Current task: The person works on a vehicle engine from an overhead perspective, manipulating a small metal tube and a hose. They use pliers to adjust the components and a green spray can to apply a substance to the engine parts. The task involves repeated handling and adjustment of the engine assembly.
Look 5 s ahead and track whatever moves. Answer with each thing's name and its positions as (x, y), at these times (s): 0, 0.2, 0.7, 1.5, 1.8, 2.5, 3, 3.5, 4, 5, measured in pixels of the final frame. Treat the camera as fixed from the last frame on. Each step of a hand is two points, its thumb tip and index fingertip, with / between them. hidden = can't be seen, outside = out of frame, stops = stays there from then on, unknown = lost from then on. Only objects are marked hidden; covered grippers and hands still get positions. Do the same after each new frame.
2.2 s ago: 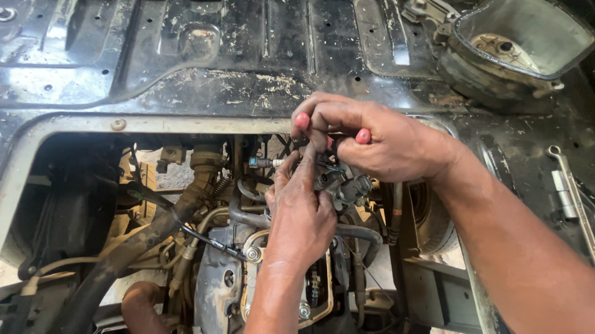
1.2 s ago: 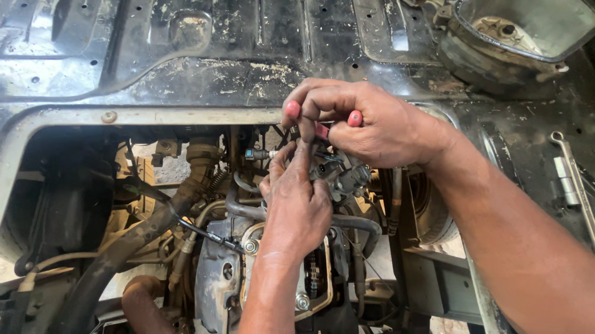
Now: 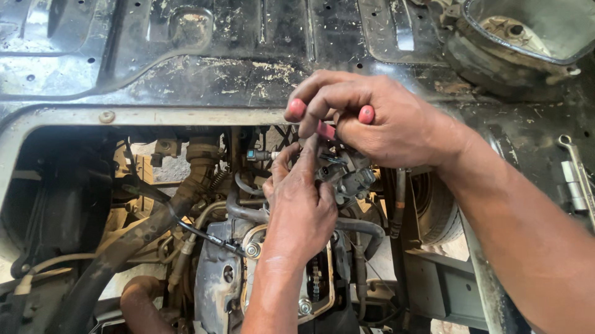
left hand: (327, 185)/(313, 130) (328, 187)/(308, 127) (329, 190)/(304, 130) (321, 151)/(318, 128) (326, 188)/(312, 121) (329, 187)/(311, 132) (328, 182)/(315, 135) (325, 187)/(311, 129) (323, 185)/(309, 132) (317, 175)/(315, 129)
right hand: (346, 129)/(311, 137) (342, 127)/(310, 135) (329, 127)/(314, 131) (346, 144)/(328, 142) (343, 134)/(315, 109) (337, 141)/(322, 130) (346, 127)/(343, 133) (342, 129)/(331, 127) (330, 133)/(315, 137) (353, 137)/(297, 142)

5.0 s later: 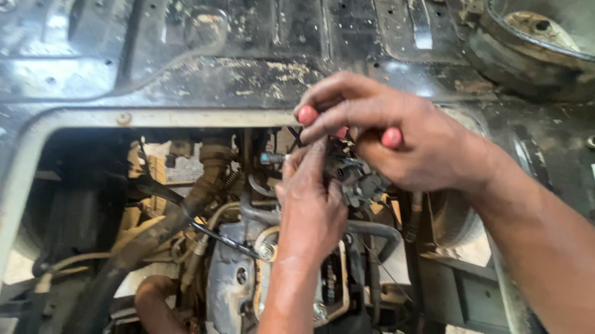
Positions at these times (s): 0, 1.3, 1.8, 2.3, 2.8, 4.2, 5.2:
red-handled pliers: (343, 133) (337, 138) (331, 152) (337, 138) (346, 146) (587, 112) outside
left hand: (327, 178)/(326, 131) (336, 191)/(325, 131) (334, 162)/(327, 142) (334, 196)/(326, 128) (337, 196)/(325, 129) (336, 197)/(341, 150) (333, 203)/(344, 151)
right hand: (366, 140)/(309, 145) (359, 122)/(336, 133) (361, 147)/(329, 164) (364, 122)/(336, 124) (355, 130)/(331, 136) (541, 125)/(551, 116) (369, 147)/(356, 149)

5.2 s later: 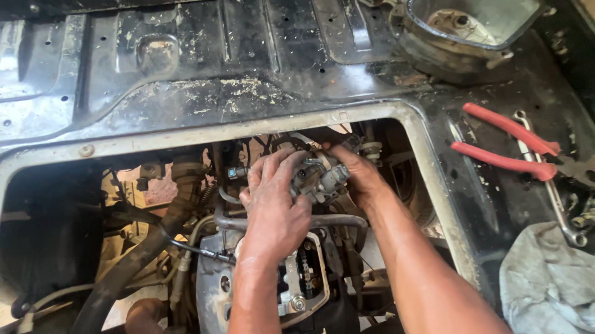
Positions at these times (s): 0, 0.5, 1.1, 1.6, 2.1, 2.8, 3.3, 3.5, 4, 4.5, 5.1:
red-handled pliers: (539, 156) (539, 156) (539, 156) (539, 156) (539, 156) (584, 104) (327, 137) (322, 135) (352, 144) (320, 136) (316, 136)
left hand: (300, 200)/(302, 153) (301, 193)/(301, 155) (301, 193)/(303, 157) (296, 193)/(303, 157) (295, 196)/(298, 153) (302, 195)/(302, 154) (303, 181)/(299, 124) (302, 187)/(310, 130) (287, 184)/(279, 133) (298, 189)/(289, 135) (297, 186)/(286, 135)
right hand: (330, 146)/(321, 150) (350, 165)/(332, 143) (319, 148)/(315, 145) (320, 152)/(311, 151) (342, 150)/(330, 132) (529, 109)/(536, 82) (319, 107)/(337, 104) (331, 127)/(340, 114) (366, 127)/(342, 120) (334, 131)/(291, 134) (331, 126)/(292, 130)

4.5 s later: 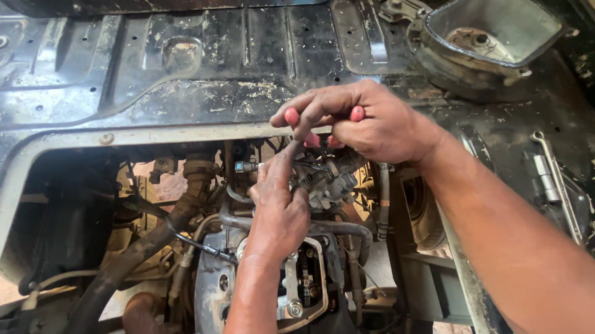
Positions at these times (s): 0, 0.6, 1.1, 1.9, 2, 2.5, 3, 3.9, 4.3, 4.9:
red-handled pliers: (322, 140) (312, 148) (300, 149) (292, 152) (291, 153) (280, 173) (282, 166) (234, 189) hidden (282, 161)
left hand: (300, 194)/(295, 139) (299, 191)/(293, 139) (297, 187)/(291, 141) (299, 188)/(287, 135) (299, 188)/(287, 135) (308, 170)/(303, 148) (297, 177)/(300, 139) (305, 159)/(301, 138) (308, 161)/(295, 142) (303, 191)/(301, 134)
right hand: (340, 138)/(296, 138) (337, 133)/(297, 133) (320, 129)/(308, 138) (319, 139)/(293, 139) (316, 138)/(297, 138) (320, 157)/(309, 174) (321, 149)/(289, 155) (307, 166)/(324, 165) (324, 160)/(330, 168) (333, 140)/(301, 144)

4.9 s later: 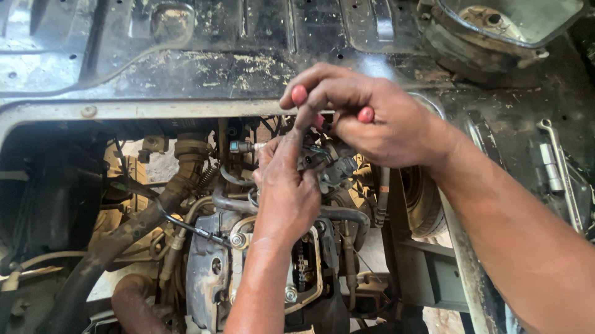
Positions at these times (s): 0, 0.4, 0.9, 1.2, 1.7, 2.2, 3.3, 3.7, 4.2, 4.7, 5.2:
red-handled pliers: (321, 120) (317, 120) (310, 121) (310, 122) (309, 120) (316, 122) (304, 139) (314, 119) (308, 121) (311, 124) (304, 120)
left hand: (305, 177)/(304, 116) (305, 176)/(301, 120) (302, 172)/(291, 125) (301, 173)/(292, 124) (301, 172)/(291, 123) (305, 154)/(299, 121) (322, 153)/(299, 120) (304, 167)/(297, 116) (303, 170)/(294, 122) (304, 171)/(293, 125) (305, 150)/(297, 117)
right hand: (341, 121)/(307, 125) (333, 120)/(306, 126) (330, 122)/(290, 129) (328, 119)/(290, 125) (325, 114)/(304, 133) (340, 120)/(301, 133) (326, 142)/(309, 161) (327, 103)/(300, 114) (324, 111)/(298, 124) (329, 120)/(319, 129) (318, 125)/(288, 137)

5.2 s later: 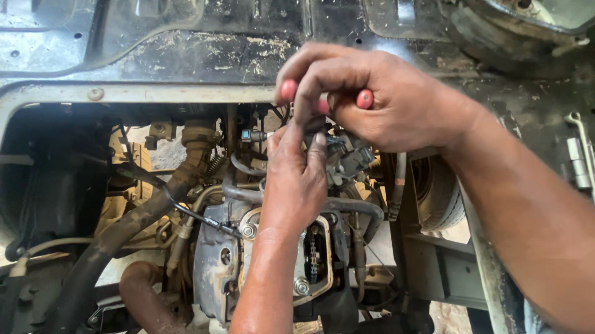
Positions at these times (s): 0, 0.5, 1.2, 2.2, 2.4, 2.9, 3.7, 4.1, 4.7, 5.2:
red-handled pliers: (324, 106) (328, 108) (326, 135) (516, 81) (551, 151) stops
left hand: (320, 139)/(312, 103) (316, 162)/(308, 105) (330, 146)/(322, 127) (331, 139)/(330, 118) (337, 140)/(335, 120) (331, 124)/(321, 120) (342, 120)/(331, 117) (335, 124)/(331, 121) (347, 119)/(329, 115) (338, 123)/(333, 120)
right hand: (341, 111)/(308, 124) (342, 101)/(313, 104) (355, 123)/(327, 149) (476, 88)/(543, 64) (365, 137)/(365, 129) (357, 130)/(354, 131) (366, 118)/(365, 126) (368, 119)/(368, 128) (364, 116)/(364, 119) (366, 118)/(366, 118)

